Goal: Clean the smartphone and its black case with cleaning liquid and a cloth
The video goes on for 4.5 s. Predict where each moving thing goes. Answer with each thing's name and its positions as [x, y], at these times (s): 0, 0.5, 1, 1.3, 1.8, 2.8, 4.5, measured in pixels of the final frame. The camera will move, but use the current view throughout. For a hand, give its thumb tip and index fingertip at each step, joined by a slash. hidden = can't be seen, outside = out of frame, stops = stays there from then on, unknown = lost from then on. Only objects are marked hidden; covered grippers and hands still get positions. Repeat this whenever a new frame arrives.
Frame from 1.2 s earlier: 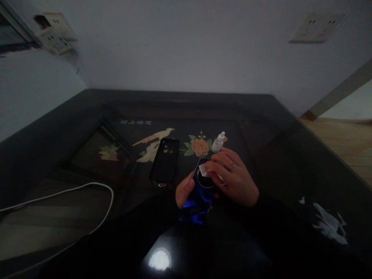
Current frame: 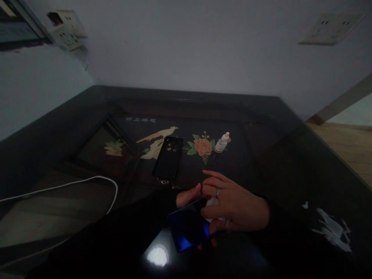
blue smartphone: [192, 223] [202, 207] [203, 189] [206, 192] [205, 186] [215, 199] [207, 201]
white cleaning cloth: [212, 206] [214, 178] [221, 169] [229, 170] [233, 177] [241, 222] [212, 195]
left hand: [202, 180]/[228, 223] [198, 179]/[218, 182] [204, 181]/[210, 165] [208, 187]/[212, 169] [209, 201]/[206, 170] [215, 210]/[233, 206] [190, 161]/[222, 164]
right hand: [207, 232]/[206, 217] [210, 185]/[208, 176] [217, 174]/[216, 163] [225, 171]/[220, 163] [225, 177]/[220, 167] [217, 203]/[212, 193] [228, 223]/[203, 217]

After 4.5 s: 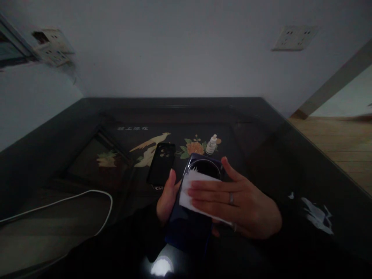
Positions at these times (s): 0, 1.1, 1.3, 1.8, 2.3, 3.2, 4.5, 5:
blue smartphone: [196, 200] [190, 201] [191, 202] [189, 199] [179, 199] [171, 204] [180, 202] [185, 202]
white cleaning cloth: [199, 194] [257, 169] [227, 174] [216, 177] [252, 169] [241, 182] [239, 186] [244, 190]
left hand: [177, 164]/[210, 165] [163, 166]/[215, 167] [164, 169]/[212, 169] [169, 171]/[201, 165] [152, 167]/[210, 167] [140, 181]/[202, 172] [157, 167]/[210, 172] [160, 170]/[219, 183]
right hand: [214, 218]/[190, 214] [266, 174]/[258, 147] [236, 190]/[219, 170] [220, 193]/[208, 183] [260, 170]/[234, 153] [234, 181]/[213, 164] [231, 190]/[212, 170] [233, 192]/[213, 181]

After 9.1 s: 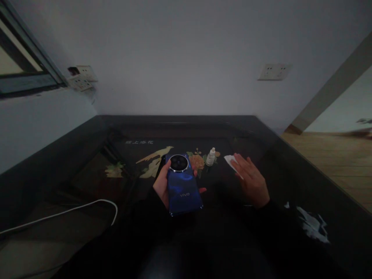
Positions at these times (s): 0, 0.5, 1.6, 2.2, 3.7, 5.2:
blue smartphone: [183, 184] [178, 181] [189, 180] [201, 180] [196, 177] [188, 176]
white cleaning cloth: [232, 164] [223, 180] [228, 179] stops
black phone case: [164, 163] [164, 163] [164, 163] [167, 175] [195, 178] [187, 177]
left hand: [172, 161]/[191, 162] [171, 161]/[184, 164] [179, 167]/[184, 159] [165, 174]/[164, 163] [191, 178]/[185, 163] [186, 174]/[181, 161]
right hand: [235, 173]/[228, 163] [219, 189]/[214, 176] [187, 190]/[189, 166] [206, 180]/[205, 167] [200, 178]/[201, 162] [199, 198]/[195, 196]

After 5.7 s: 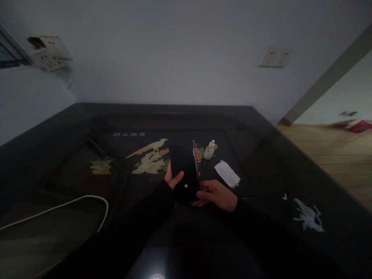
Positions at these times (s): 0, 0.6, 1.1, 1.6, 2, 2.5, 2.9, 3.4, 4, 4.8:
blue smartphone: [184, 172] [186, 176] [195, 184] [196, 183] [198, 186] [185, 173] [193, 168] stops
white cleaning cloth: [227, 174] [227, 174] [227, 174] [227, 174] [227, 174] [227, 174] [227, 174] [227, 174] [230, 175] [212, 173]
black phone case: [184, 174] [186, 177] [195, 184] [196, 184] [198, 187] [185, 174] [192, 170] stops
left hand: [184, 170]/[176, 154] [186, 174]/[176, 155] [192, 185]/[186, 162] [193, 185]/[189, 162] [194, 187]/[190, 162] [182, 165]/[175, 154] [193, 166]/[185, 152] [192, 168]/[184, 154] [183, 164]/[178, 151] [187, 176]/[186, 159]
right hand: [195, 194]/[194, 195] [198, 191]/[201, 195] [205, 162]/[197, 160] [203, 161]/[198, 158] [185, 159]/[185, 162] [204, 162]/[203, 154] [201, 172]/[200, 160] [201, 172]/[200, 161] [223, 164]/[217, 156] [214, 178]/[211, 168]

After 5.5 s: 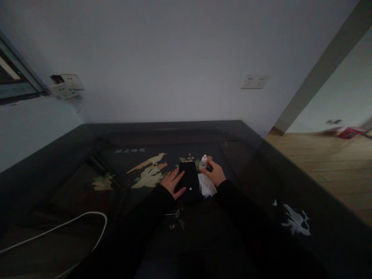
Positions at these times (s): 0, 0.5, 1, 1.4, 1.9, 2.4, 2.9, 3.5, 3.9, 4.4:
left hand: [184, 188]/[183, 172] [169, 172]/[170, 164] [159, 166]/[161, 164] [162, 167]/[164, 165] [164, 168]/[166, 168] [188, 201]/[179, 172] [189, 207]/[178, 175] stops
right hand: [201, 169]/[203, 163] [218, 158]/[215, 157] [221, 160]/[217, 161] [219, 162]/[215, 163] [218, 162]/[214, 163] [203, 181]/[198, 177] stops

